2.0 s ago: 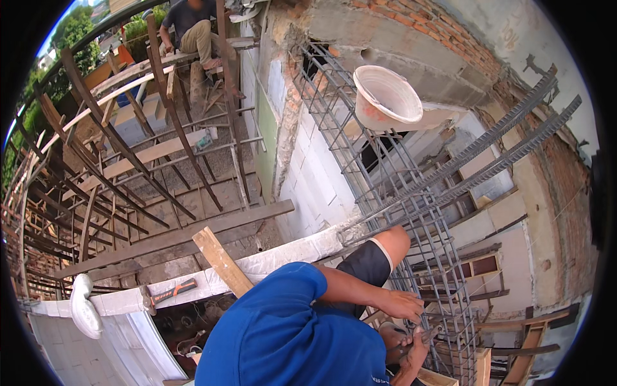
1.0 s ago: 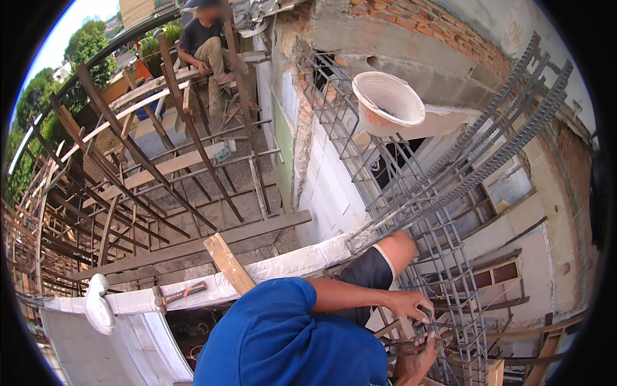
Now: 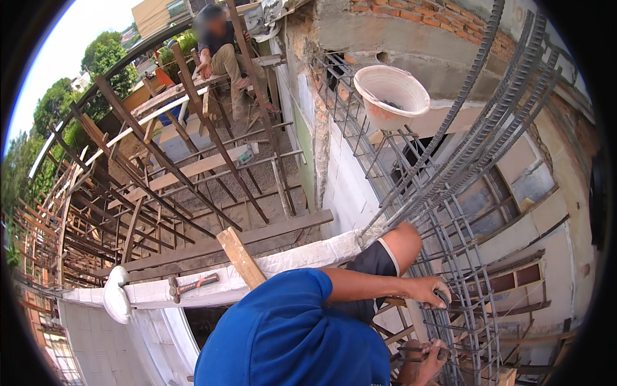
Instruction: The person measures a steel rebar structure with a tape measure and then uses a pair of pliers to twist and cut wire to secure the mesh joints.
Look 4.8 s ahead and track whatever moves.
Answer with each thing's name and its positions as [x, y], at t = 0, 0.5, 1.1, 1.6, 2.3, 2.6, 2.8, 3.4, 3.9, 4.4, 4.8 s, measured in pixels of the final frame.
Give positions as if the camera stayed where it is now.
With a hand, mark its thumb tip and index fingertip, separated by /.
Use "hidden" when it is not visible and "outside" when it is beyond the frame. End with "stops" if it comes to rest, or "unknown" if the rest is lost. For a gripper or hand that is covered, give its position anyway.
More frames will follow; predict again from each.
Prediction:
hammer with orange and black handle: [189, 287] [189, 287] [192, 293] [191, 281] [204, 129] [220, 108] [225, 100] [226, 92] hidden hidden hidden
long-handled steel pliers: [419, 352] [486, 320] [465, 218] [449, 212] [462, 214] [465, 213] [460, 212] [468, 220] [449, 204] [471, 205] [468, 287]
left hand: [441, 309]/[447, 303] [313, 231]/[312, 227] [180, 298]/[168, 290] [176, 278]/[171, 284] [198, 133]/[198, 134] [220, 113]/[218, 113] [223, 106]/[221, 107] [223, 98]/[223, 98] [272, 80]/[272, 78] [399, 165]/[407, 154] [426, 253]/[436, 255]
right hand: [438, 342]/[432, 340] [510, 294]/[503, 291] [486, 181]/[476, 173] [472, 166]/[471, 175] [485, 174]/[480, 176] [482, 177]/[478, 182] [483, 174]/[480, 182] [490, 186]/[493, 183] [469, 172]/[471, 180] [476, 180]/[468, 185] [483, 276]/[473, 277]

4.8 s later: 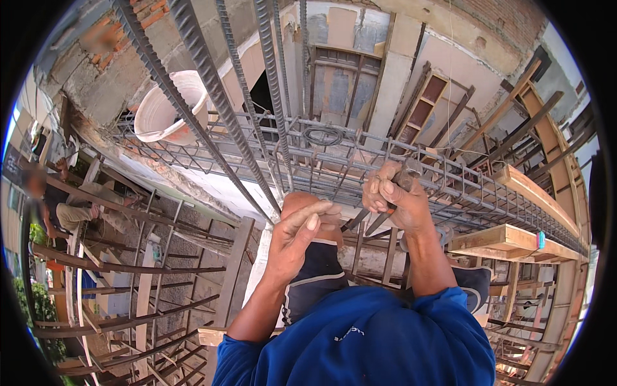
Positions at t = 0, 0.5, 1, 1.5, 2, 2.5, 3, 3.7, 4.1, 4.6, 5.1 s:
long-handled steel pliers: [388, 201] [419, 237] [425, 234] [432, 234] [412, 257] [407, 259] [415, 263] [481, 246] [445, 244] [414, 247] [412, 249]
small coil of tie wire: [323, 135] [393, 149] [395, 107] [408, 138] [404, 194] [397, 237] hidden hidden hidden hidden hidden
left hand: [316, 218]/[328, 203] [393, 151]/[401, 168] [400, 105]/[407, 119] [417, 142]/[426, 152] [379, 193]/[384, 211] [381, 256]/[380, 245] [398, 261]/[400, 259] [396, 231]/[392, 229] [402, 221]/[399, 218] [403, 234]/[402, 231] [401, 238]/[399, 237]
right hand: [392, 179]/[383, 185] [408, 220]/[406, 227] [417, 227]/[412, 234] [425, 231]/[422, 239] [409, 260]/[410, 249] [409, 265]/[411, 253] [419, 267]/[420, 256] [498, 227]/[489, 222] [440, 252]/[437, 250] [425, 261]/[426, 248] [425, 261]/[426, 248]

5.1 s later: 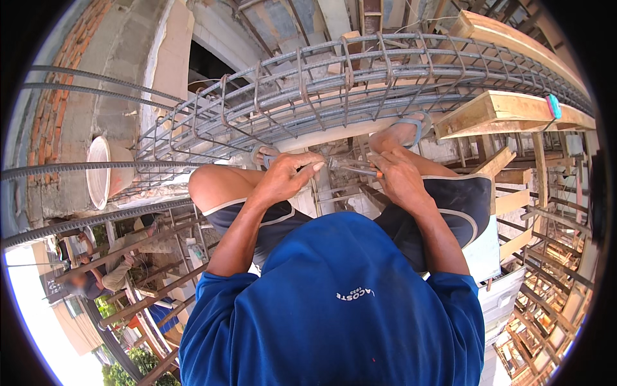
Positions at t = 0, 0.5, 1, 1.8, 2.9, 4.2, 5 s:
long-handled steel pliers: [354, 167] [351, 175] [358, 147] [391, 173] [476, 230] [533, 106] [534, 111]
left hand: [317, 166]/[321, 163] [318, 175]/[323, 170] [272, 145]/[277, 146] [291, 101]/[290, 97] [298, 108]/[295, 101] [298, 112]/[293, 108] [302, 77]/[313, 72]
right hand: [378, 175]/[374, 159] [371, 181]/[375, 172] [362, 163]/[371, 166] [383, 179]/[372, 199] [483, 217]/[486, 215] [531, 107]/[535, 113] [368, 129]/[355, 100]

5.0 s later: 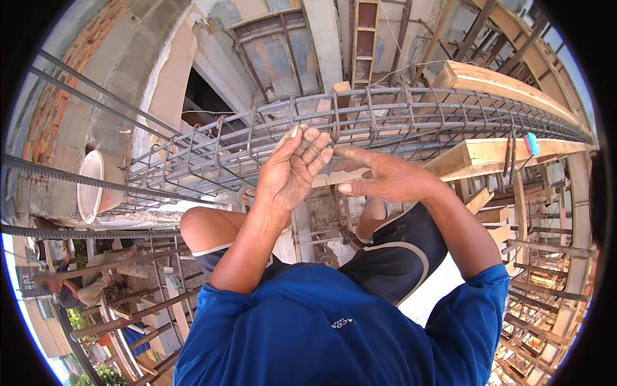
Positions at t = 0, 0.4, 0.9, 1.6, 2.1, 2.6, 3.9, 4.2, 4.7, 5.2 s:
small coil of tie wire: hidden hidden hidden [387, 210] [365, 213] [369, 208] [374, 224] [376, 231] [385, 229] [403, 251]
left hand: [292, 132]/[302, 128] [248, 119]/[255, 116] [246, 142]/[257, 140] [294, 181]/[288, 169] [297, 179]/[293, 160] [291, 182]/[291, 158] [292, 177]/[292, 162] [294, 176]/[293, 162] [293, 175]/[290, 162] [296, 176]/[296, 157]
right hand: [347, 185]/[338, 156] [327, 184]/[325, 185] [340, 191]/[332, 183] [386, 152]/[376, 144] [400, 165]/[393, 158] [402, 169]/[398, 157] [422, 170]/[414, 164] [422, 177]/[414, 171] [454, 197]/[447, 188] [473, 229]/[467, 215]

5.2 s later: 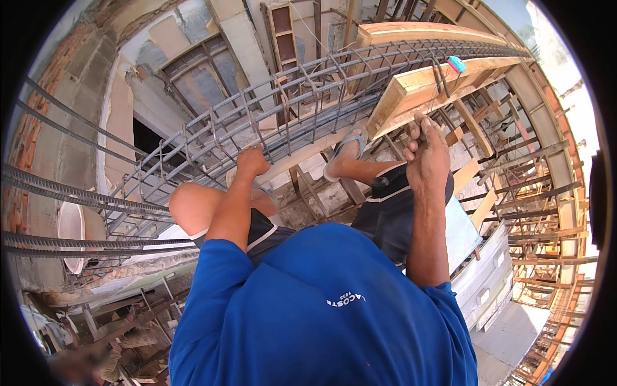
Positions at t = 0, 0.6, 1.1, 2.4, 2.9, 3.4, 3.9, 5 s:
small coil of tie wire: [381, 181] [318, 213] [335, 212] hidden [331, 201] [299, 185] hidden [318, 186]
left hand: [262, 164]/[256, 148] [260, 145]/[257, 143] [268, 155]/[263, 152] [260, 151]/[256, 146] [251, 140]/[249, 137] [246, 131]/[244, 125] [252, 126]/[246, 121] [264, 112]/[262, 104]
right hand: [426, 122]/[416, 115] [337, 147]/[332, 149] [340, 153]/[334, 157] [334, 151]/[329, 156] [323, 139]/[317, 143] [303, 116]/[294, 122] [338, 110]/[330, 115] [317, 135]/[314, 143]

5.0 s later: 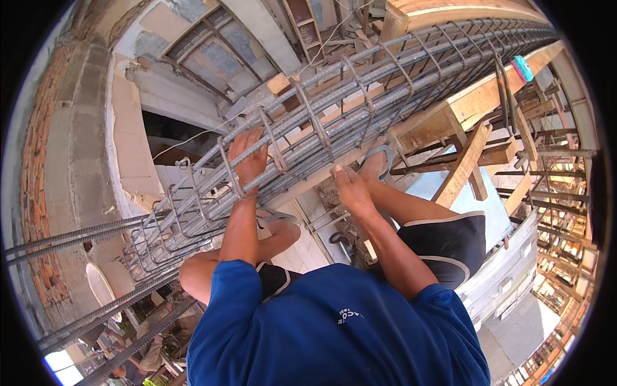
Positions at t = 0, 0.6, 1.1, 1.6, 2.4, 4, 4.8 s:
small coil of tie wire: [336, 237] hidden hidden hidden [358, 174] hidden hidden
left hand: [267, 139]/[263, 130] [281, 134]/[274, 126] [274, 135]/[269, 126] [268, 140]/[264, 134] [246, 136]/[246, 131] [271, 134]/[265, 123] [273, 128]/[268, 119]
right hand: [338, 167]/[335, 171] [333, 102]/[326, 101] [318, 108]/[312, 104] [312, 106]/[304, 106] [311, 98]/[304, 110] [336, 112]/[324, 118] [300, 122]/[297, 124]

